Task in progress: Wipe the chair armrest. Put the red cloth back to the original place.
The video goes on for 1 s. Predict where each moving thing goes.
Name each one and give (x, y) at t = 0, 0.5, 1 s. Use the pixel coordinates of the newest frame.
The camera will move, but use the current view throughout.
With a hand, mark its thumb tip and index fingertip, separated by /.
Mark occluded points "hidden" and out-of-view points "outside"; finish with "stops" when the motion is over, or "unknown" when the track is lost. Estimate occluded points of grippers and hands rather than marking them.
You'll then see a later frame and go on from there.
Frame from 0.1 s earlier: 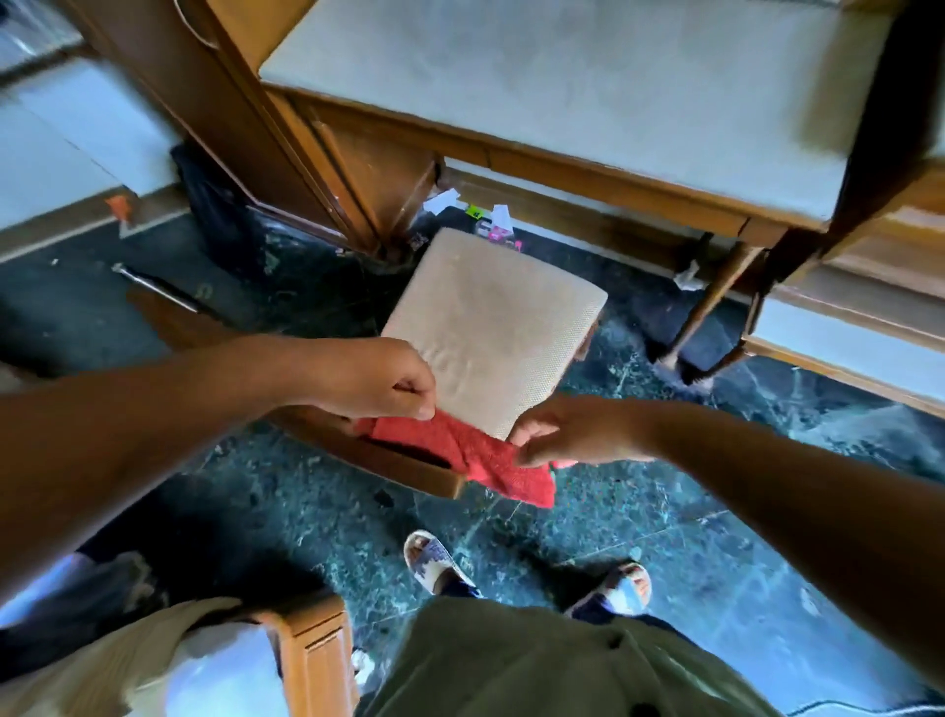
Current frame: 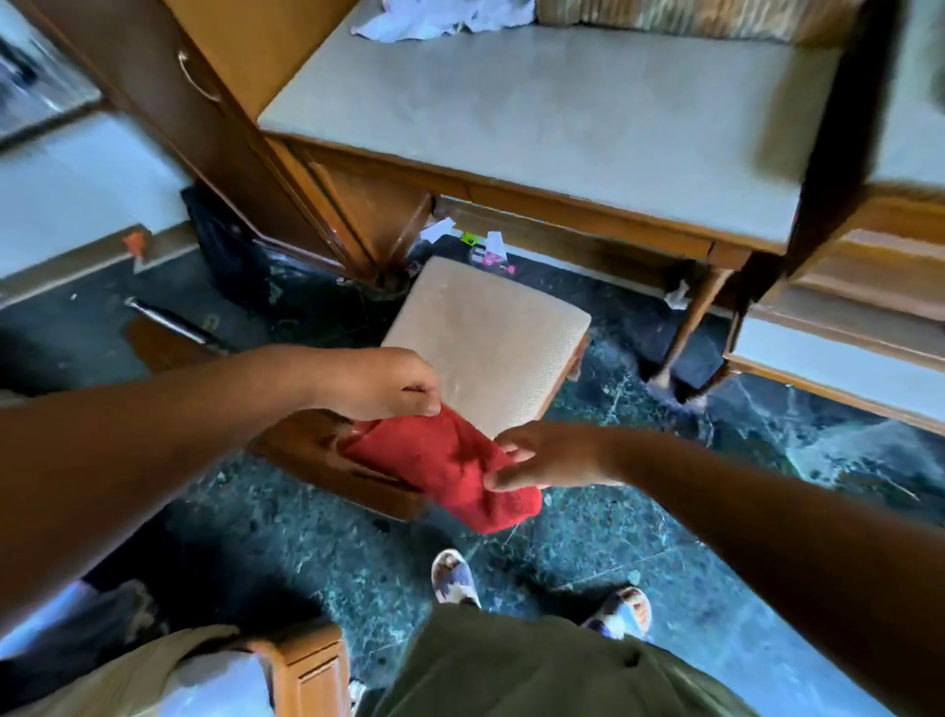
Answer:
red cloth: (446, 466) (801, 212) outside
left hand: (438, 403)/(418, 415) (745, 183)/(731, 174) outside
right hand: (480, 486)/(482, 467) (878, 208)/(891, 208) outside

